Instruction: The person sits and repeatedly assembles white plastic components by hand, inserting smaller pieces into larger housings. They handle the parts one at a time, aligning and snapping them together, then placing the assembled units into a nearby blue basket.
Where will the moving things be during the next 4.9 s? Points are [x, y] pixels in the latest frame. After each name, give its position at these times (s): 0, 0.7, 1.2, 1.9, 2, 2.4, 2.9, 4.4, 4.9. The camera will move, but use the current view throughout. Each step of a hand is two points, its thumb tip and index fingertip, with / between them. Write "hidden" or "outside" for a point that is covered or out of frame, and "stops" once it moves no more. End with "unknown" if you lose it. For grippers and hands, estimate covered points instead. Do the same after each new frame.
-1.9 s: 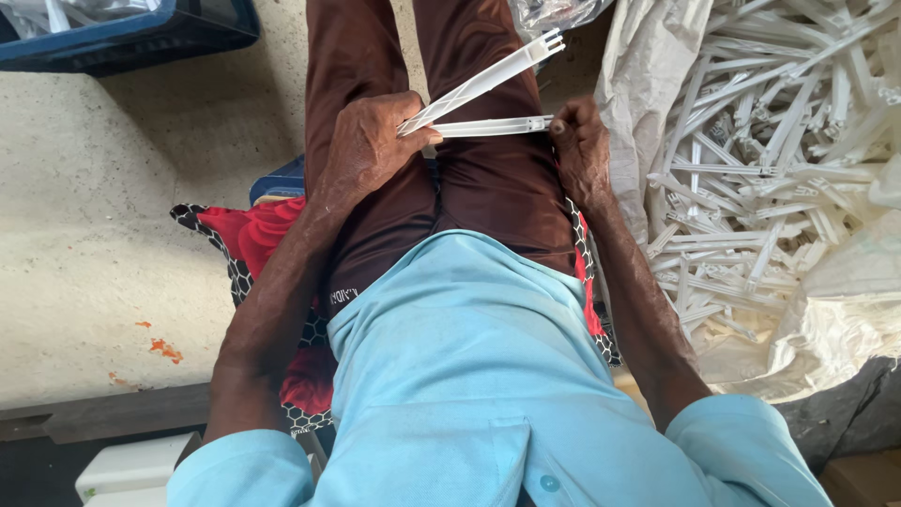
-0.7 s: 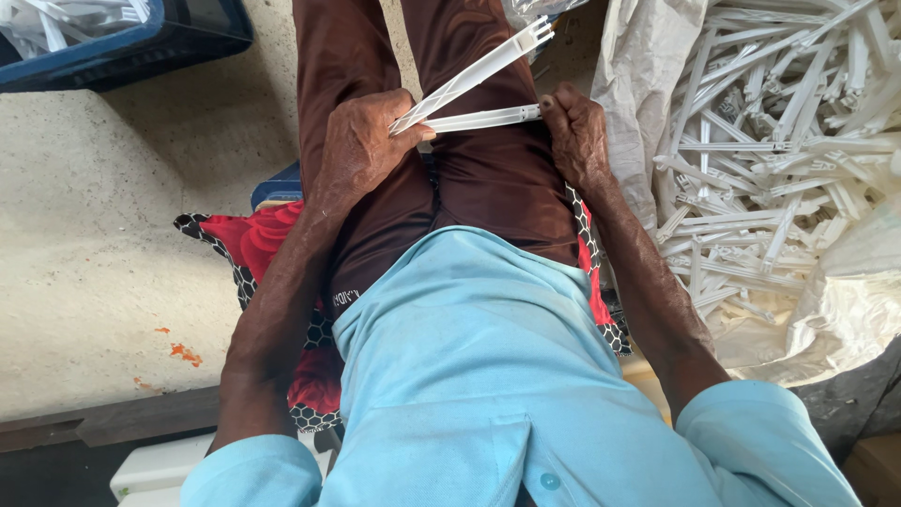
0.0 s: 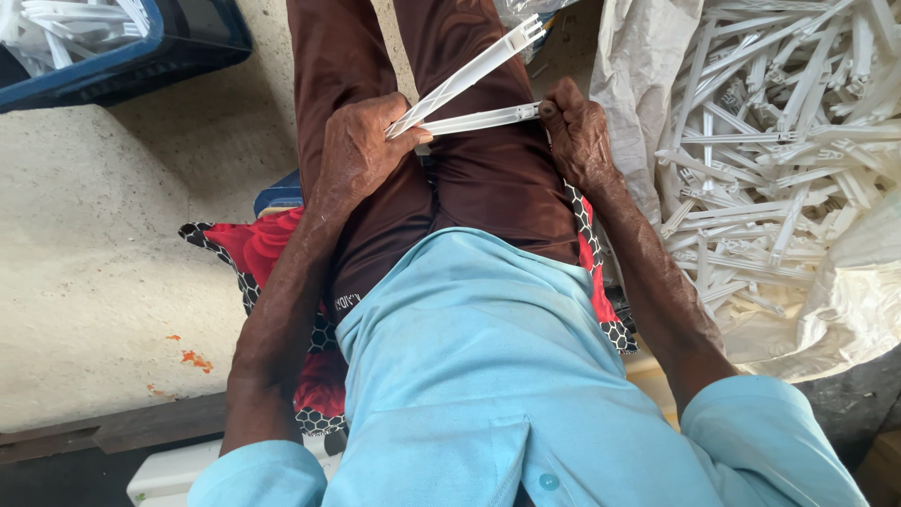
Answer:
long white plastic housing: [462, 124] [398, 69] outside hidden hidden hidden hidden hidden hidden
long white plastic housing: [466, 76] [349, 10] outside [483, 105] [482, 113] [473, 114] [466, 117] stops
handful of small white plastic inserts: hidden [595, 126] [601, 122] [608, 121] [598, 126] [600, 110] [586, 109] hidden hidden
left hand: [430, 135]/[401, 126] [355, 111]/[329, 112] outside [448, 122]/[434, 123] [450, 121]/[438, 124] [443, 116]/[428, 124] [439, 122]/[430, 126] stops
right hand: [539, 98]/[549, 103] [611, 86]/[596, 101] [612, 95]/[605, 95] [610, 89]/[609, 85] [599, 90]/[594, 86] [567, 95]/[571, 92] [556, 88]/[563, 97] [559, 96]/[562, 128] [560, 106]/[561, 113]

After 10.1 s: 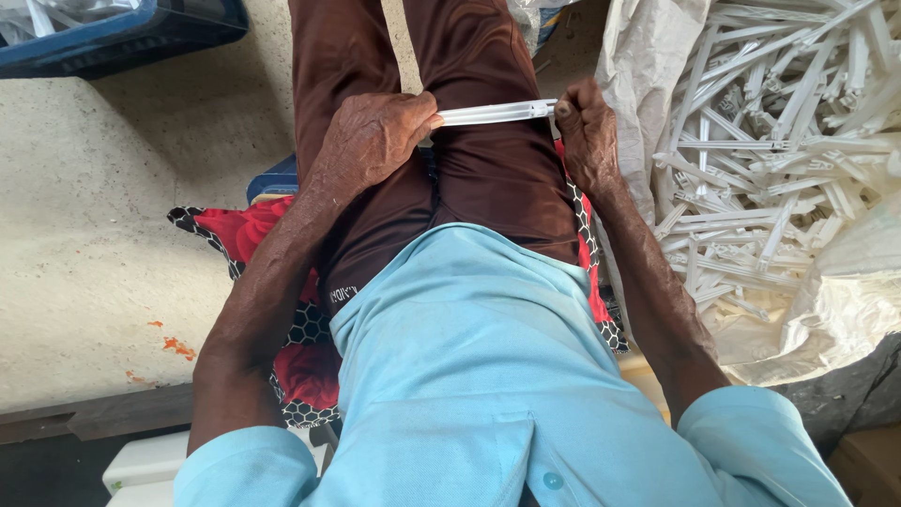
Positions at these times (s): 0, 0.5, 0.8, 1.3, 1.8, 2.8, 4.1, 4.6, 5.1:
long white plastic housing: [469, 115] [472, 115] [470, 115] [471, 114] [468, 113] [466, 114] [454, 111] outside hidden
handful of small white plastic inserts: hidden hidden hidden hidden hidden hidden hidden [596, 145] [668, 187]
left hand: [446, 122]/[415, 124] [446, 122]/[416, 124] [447, 122]/[417, 125] [446, 122]/[415, 125] [446, 122]/[416, 122] [446, 122]/[416, 123] [444, 125]/[419, 119] [247, 46]/[239, 36] outside
right hand: [560, 100]/[566, 109] [562, 98]/[568, 105] [558, 88]/[566, 112] [561, 94]/[568, 109] [557, 81]/[562, 123] [553, 90]/[564, 123] [556, 80]/[547, 118] [606, 107]/[600, 117] [698, 152]/[684, 158]

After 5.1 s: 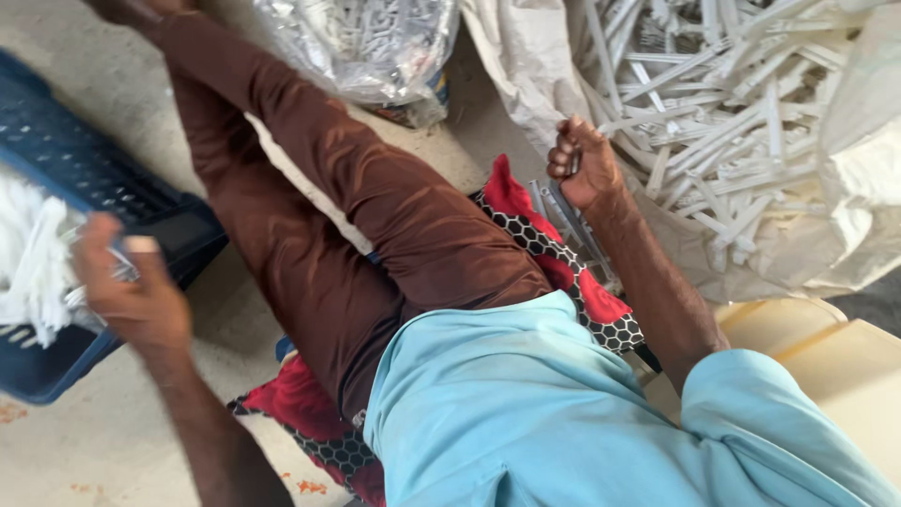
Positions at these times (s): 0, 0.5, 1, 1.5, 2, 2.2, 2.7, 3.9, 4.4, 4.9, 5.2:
long white plastic housing: hidden [634, 133] [645, 85] [329, 250] [334, 248] [333, 250] [337, 247] stops
handful of small white plastic inserts: [573, 162] [542, 169] [502, 179] [449, 192] [471, 184] [473, 186] [470, 195] [459, 177] [457, 178] hidden hidden
small white plastic insert: hidden hidden hidden hidden [453, 168] [451, 152] [434, 167] [419, 186] stops
left hand: [128, 251]/[112, 231] [274, 225]/[217, 197] [296, 197]/[239, 167] [327, 278]/[313, 269] [330, 260]/[317, 255] [333, 255]/[325, 247] [342, 245]/[335, 246] stops
right hand: [577, 119]/[570, 130] [635, 137]/[639, 111] [642, 88]/[645, 72] [437, 168]/[415, 159] [459, 148]/[454, 147] [459, 146]/[461, 150] [442, 173]/[446, 165] [425, 186]/[425, 179] [422, 189]/[425, 179] [417, 180]/[429, 182] [419, 174]/[438, 191]

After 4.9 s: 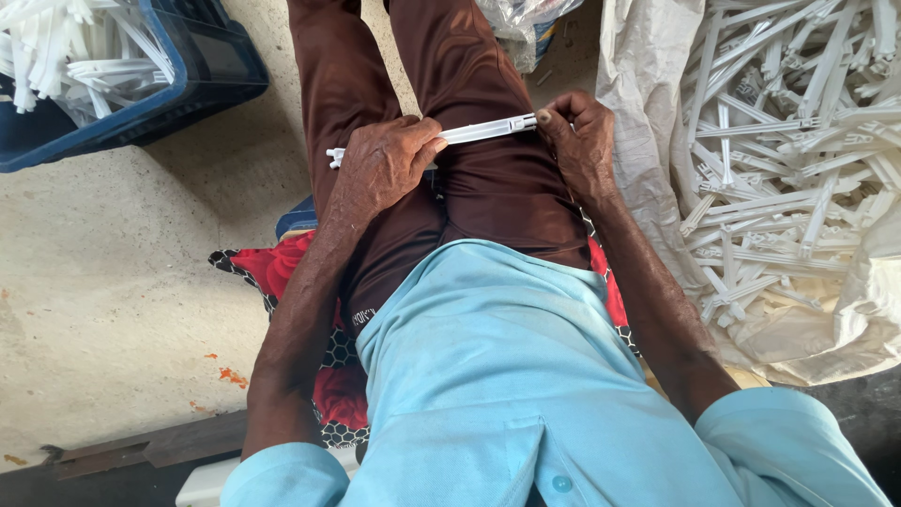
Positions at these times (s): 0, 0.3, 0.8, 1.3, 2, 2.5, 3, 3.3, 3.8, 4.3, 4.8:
right hand: [538, 110]/[543, 118] [538, 106]/[542, 133] [540, 107]/[545, 140] [543, 108]/[547, 133] [541, 108]/[548, 141] [543, 109]/[545, 136] [540, 112]/[547, 129] [541, 118]/[545, 131] [541, 123]/[544, 143] [543, 120]/[548, 140] [542, 129]/[548, 137]

